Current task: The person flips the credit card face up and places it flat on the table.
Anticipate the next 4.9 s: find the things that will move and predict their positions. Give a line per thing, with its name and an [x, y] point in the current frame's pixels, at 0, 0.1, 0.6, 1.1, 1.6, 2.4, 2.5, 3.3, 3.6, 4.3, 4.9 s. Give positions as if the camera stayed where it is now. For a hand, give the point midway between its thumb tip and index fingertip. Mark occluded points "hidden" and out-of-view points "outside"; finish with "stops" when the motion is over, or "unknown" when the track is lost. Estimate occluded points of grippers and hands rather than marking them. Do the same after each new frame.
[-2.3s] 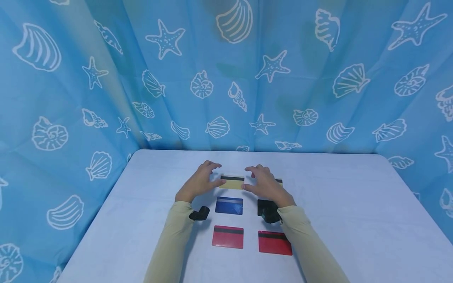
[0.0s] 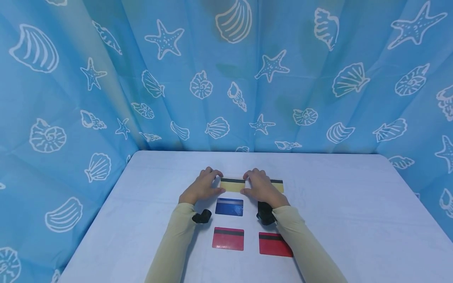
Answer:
left hand: [227, 181] [227, 182] [228, 181] [228, 182] [230, 180] [236, 179] [237, 178] [241, 181] [241, 181] [239, 178] [238, 177]

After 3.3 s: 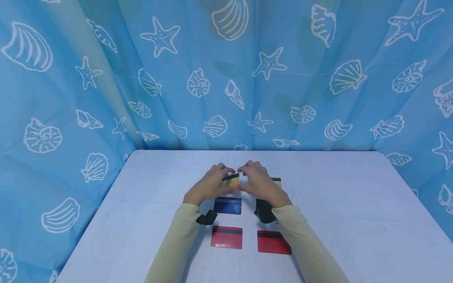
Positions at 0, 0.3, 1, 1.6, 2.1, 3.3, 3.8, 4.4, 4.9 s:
left hand: [239, 179] [239, 179] [237, 177] [237, 175] [238, 175] [237, 173] [234, 170] [230, 170] [227, 172]

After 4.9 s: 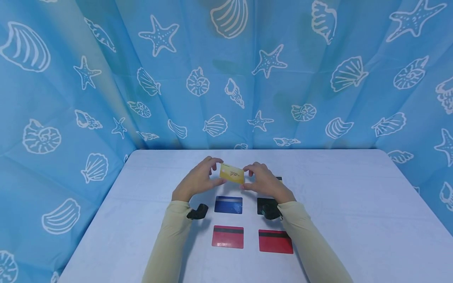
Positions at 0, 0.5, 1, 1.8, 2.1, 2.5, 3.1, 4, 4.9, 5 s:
gold credit card: [232, 174] [231, 176] [230, 179] [229, 182] stops
left hand: [228, 171] [226, 173] [226, 177] [226, 181] [226, 181] [226, 181] [226, 182] [226, 181] [232, 171] [234, 171]
right hand: [245, 177] [245, 177] [245, 178] [244, 181] [244, 182] [244, 182] [244, 182] [244, 180] [266, 165] [270, 165]

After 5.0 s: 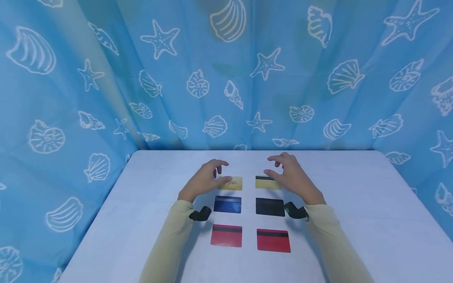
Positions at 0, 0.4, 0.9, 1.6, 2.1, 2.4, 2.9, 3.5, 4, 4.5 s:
left hand: [233, 171] [241, 171] [253, 176] [258, 179] stops
right hand: [268, 165] [277, 166] [280, 172] [279, 180] stops

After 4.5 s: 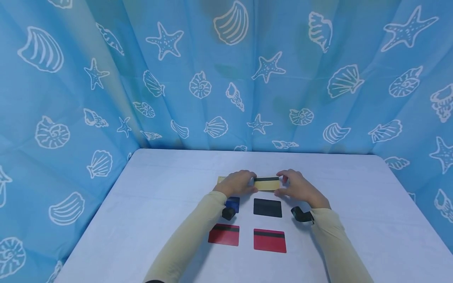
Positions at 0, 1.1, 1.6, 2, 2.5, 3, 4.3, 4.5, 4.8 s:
gold credit card: [267, 184] [266, 181] [266, 180] [267, 179] [267, 179] [267, 178] [273, 177] stops
left hand: [259, 182] [266, 179] [270, 178] [273, 178] [273, 177] [274, 177] [277, 174] stops

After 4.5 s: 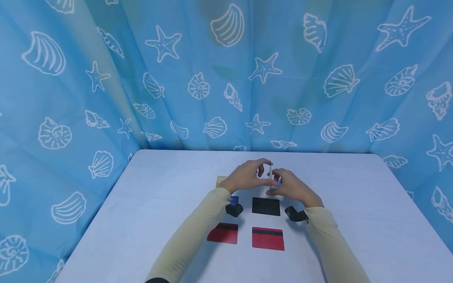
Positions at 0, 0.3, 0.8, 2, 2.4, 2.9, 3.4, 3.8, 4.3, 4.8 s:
gold credit card: [271, 176] [270, 175] [269, 173] [266, 175] [265, 177] [264, 180] [263, 182] stops
left hand: [275, 173] [273, 171] [269, 168] [260, 173] [259, 175] [257, 178] [257, 181] stops
right hand: [269, 184] [271, 181] [275, 179] [277, 177] [277, 178] [275, 180] [275, 182] stops

